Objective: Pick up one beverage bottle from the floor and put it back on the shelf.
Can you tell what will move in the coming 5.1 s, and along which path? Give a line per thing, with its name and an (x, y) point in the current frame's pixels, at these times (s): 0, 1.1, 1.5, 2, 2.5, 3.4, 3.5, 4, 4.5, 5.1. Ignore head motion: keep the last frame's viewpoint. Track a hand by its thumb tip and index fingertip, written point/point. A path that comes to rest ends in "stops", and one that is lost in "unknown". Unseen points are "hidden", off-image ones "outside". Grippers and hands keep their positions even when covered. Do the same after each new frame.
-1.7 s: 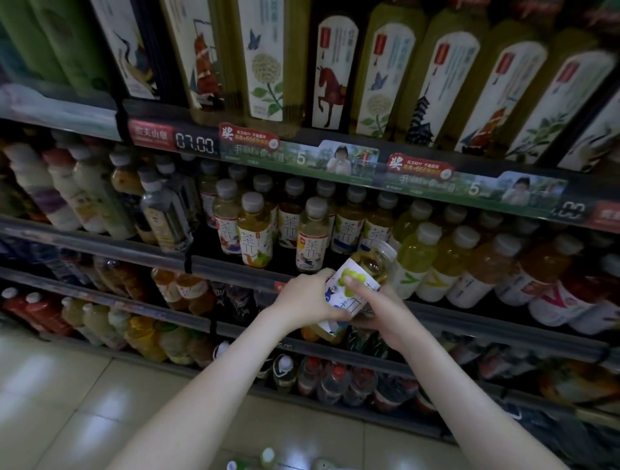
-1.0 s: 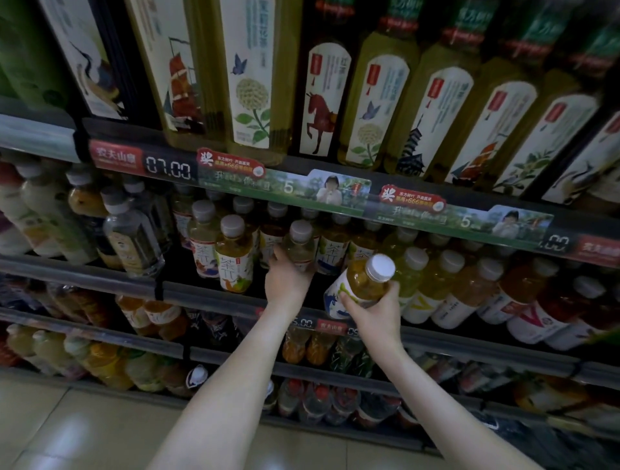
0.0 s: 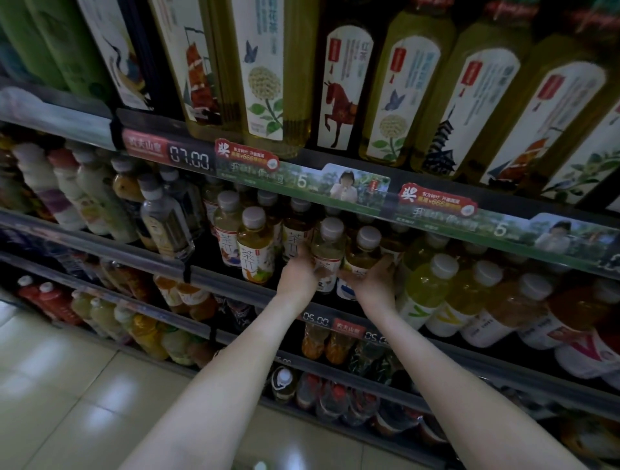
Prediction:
pale green C100 juice bottle: outside outside outside outside (172, 408) (353, 318) (376, 317) (453, 339) (550, 331) (581, 257)
left hand: (326, 268)/(308, 247) outside outside outside/(204, 465) (168, 440)/(164, 421) (352, 350)/(354, 305) (374, 353)/(368, 297) (452, 365)/(444, 315) (514, 355)/(526, 299) (536, 285)/(543, 237)
right hand: (335, 267)/(376, 254) (230, 457)/(224, 442) outside/(250, 469) outside/(219, 467) (136, 427)/(159, 392) (340, 332)/(357, 294) (362, 334)/(382, 294) (443, 346)/(467, 318) (528, 339)/(564, 310) (606, 260)/(592, 213)

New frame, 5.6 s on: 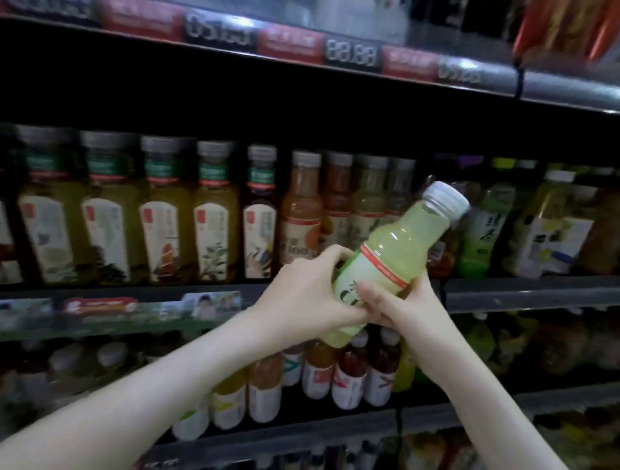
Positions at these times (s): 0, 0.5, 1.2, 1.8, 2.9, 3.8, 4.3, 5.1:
pale green C100 juice bottle: (387, 264) (426, 223) (381, 221) (377, 232) stops
left hand: (382, 309)/(363, 257) (310, 247)/(310, 204) (309, 252)/(304, 206) (196, 387)/(201, 351) outside outside outside outside
right hand: (354, 288)/(374, 250) (394, 245)/(418, 211) (355, 245)/(388, 222) (241, 351)/(253, 314) outside outside outside outside

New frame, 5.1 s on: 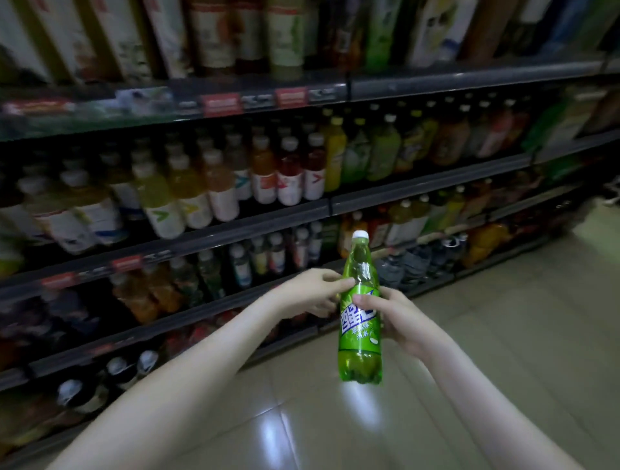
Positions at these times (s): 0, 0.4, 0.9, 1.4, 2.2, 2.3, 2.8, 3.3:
bright green soda bottle: (359, 310) (477, 239) (602, 151) outside outside outside outside outside
left hand: (353, 279)/(352, 288) (444, 229)/(442, 230) (584, 142)/(585, 141) outside outside outside outside outside
right hand: (348, 305)/(345, 297) (476, 231)/(468, 229) (603, 142)/(597, 142) outside outside outside outside outside

